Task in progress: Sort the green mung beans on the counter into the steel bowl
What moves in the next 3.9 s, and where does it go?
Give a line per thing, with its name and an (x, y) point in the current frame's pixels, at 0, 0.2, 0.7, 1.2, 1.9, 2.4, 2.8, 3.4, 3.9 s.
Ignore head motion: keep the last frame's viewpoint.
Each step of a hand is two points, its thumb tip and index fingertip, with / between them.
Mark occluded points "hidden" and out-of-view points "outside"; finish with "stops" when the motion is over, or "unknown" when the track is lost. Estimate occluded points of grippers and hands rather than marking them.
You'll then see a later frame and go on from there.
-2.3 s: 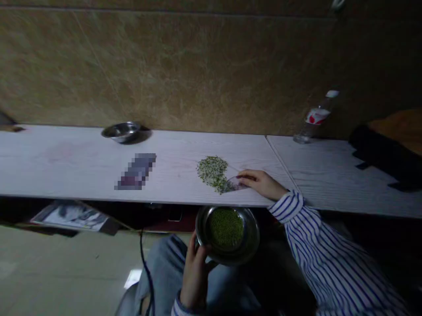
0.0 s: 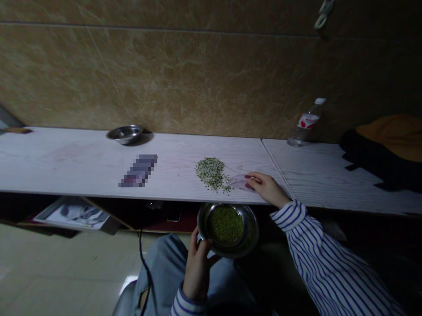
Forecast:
right hand: (247, 180)/(243, 178) (246, 183)/(242, 181) (251, 186)/(249, 183) (251, 189)/(249, 187) (250, 186)/(248, 183) (249, 185)/(248, 182) (250, 187)/(249, 184) stops

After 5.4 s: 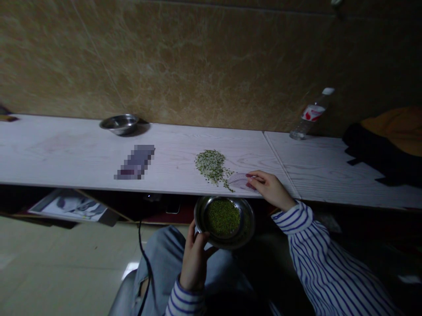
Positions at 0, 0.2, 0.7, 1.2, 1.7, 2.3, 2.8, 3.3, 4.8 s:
clear plastic scraper: (239, 181) (239, 181) (239, 183) (237, 183) (234, 187) (240, 183) (242, 180) (238, 180) (235, 182)

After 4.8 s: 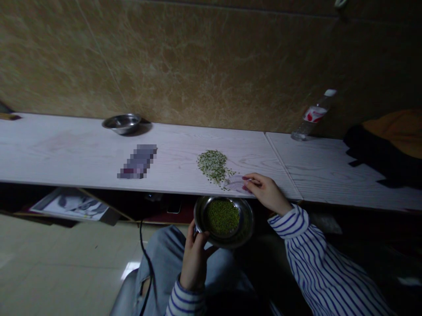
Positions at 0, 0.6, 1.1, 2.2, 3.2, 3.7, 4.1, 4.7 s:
steel bowl of green mung beans: (224, 221) (226, 221) (226, 221) (223, 221) (223, 220) (222, 221) (211, 223) (210, 223)
clear plastic scraper: (237, 183) (239, 184) (239, 183) (234, 182) (227, 184) (231, 184) (235, 176) (217, 186)
left hand: (206, 229)/(200, 216) (208, 229)/(200, 216) (208, 229)/(202, 217) (205, 229)/(200, 216) (205, 229)/(199, 216) (203, 229)/(198, 216) (192, 233)/(189, 221) (191, 222)/(187, 212)
right hand: (244, 182)/(242, 180) (247, 183)/(244, 181) (246, 182)/(245, 180) (242, 181)/(239, 179) (235, 181)/(231, 179) (239, 182)/(236, 179) (244, 178)/(242, 173) (227, 184)/(220, 181)

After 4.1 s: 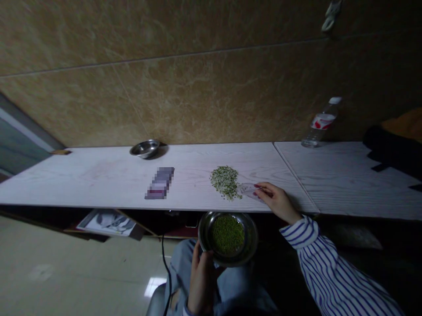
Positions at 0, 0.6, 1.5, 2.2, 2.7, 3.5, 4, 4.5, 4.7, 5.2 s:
clear plastic scraper: (247, 190) (231, 201) (227, 183) (241, 171) (239, 177) (237, 183) (235, 185) (238, 185) (241, 188) (242, 194)
left hand: (211, 249)/(206, 236) (208, 237)/(204, 227) (210, 232)/(204, 223) (213, 233)/(208, 222) (214, 232)/(209, 222) (215, 233)/(209, 221) (215, 235)/(210, 223) stops
right hand: (256, 191)/(253, 187) (239, 198)/(233, 195) (235, 180)/(230, 178) (246, 171)/(245, 168) (243, 177)/(241, 174) (242, 183)/(240, 180) (244, 185)/(239, 182) (247, 186)/(242, 183) (251, 188)/(247, 185) (251, 194)/(246, 190)

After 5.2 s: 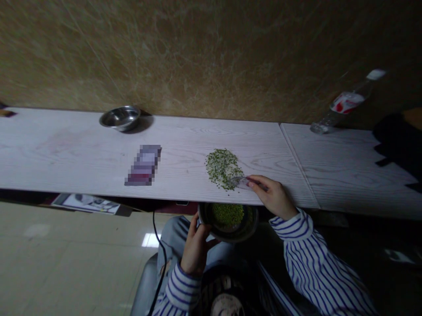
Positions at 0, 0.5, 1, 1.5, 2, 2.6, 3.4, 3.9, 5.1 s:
clear plastic scraper: (240, 182) (245, 187) (247, 190) (245, 191) (245, 189) (244, 190) (243, 187) (240, 187) (231, 196)
right hand: (250, 183)/(245, 178) (254, 187)/(249, 182) (257, 191)/(253, 185) (255, 192)/(250, 186) (255, 190)/(250, 184) (254, 191)/(249, 185) (252, 189)/(248, 183) (250, 188)/(245, 182) (244, 197)/(238, 191)

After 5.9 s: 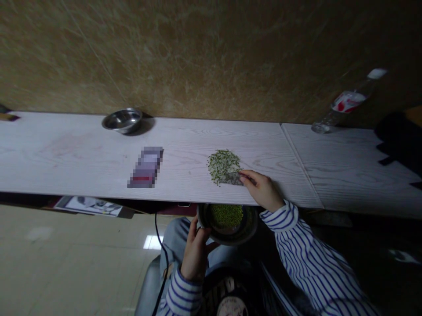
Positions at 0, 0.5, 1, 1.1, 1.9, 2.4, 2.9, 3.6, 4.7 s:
clear plastic scraper: (232, 177) (237, 171) (234, 180) (233, 181) (242, 185) (239, 184) (238, 186) (231, 189) (236, 188)
right hand: (243, 178)/(237, 173) (247, 173)/(243, 167) (245, 181)/(239, 175) (246, 183)/(240, 177) (252, 185)/(247, 180) (250, 185)/(244, 180) (248, 186)/(243, 181) (243, 187)/(237, 182) (245, 189)/(241, 182)

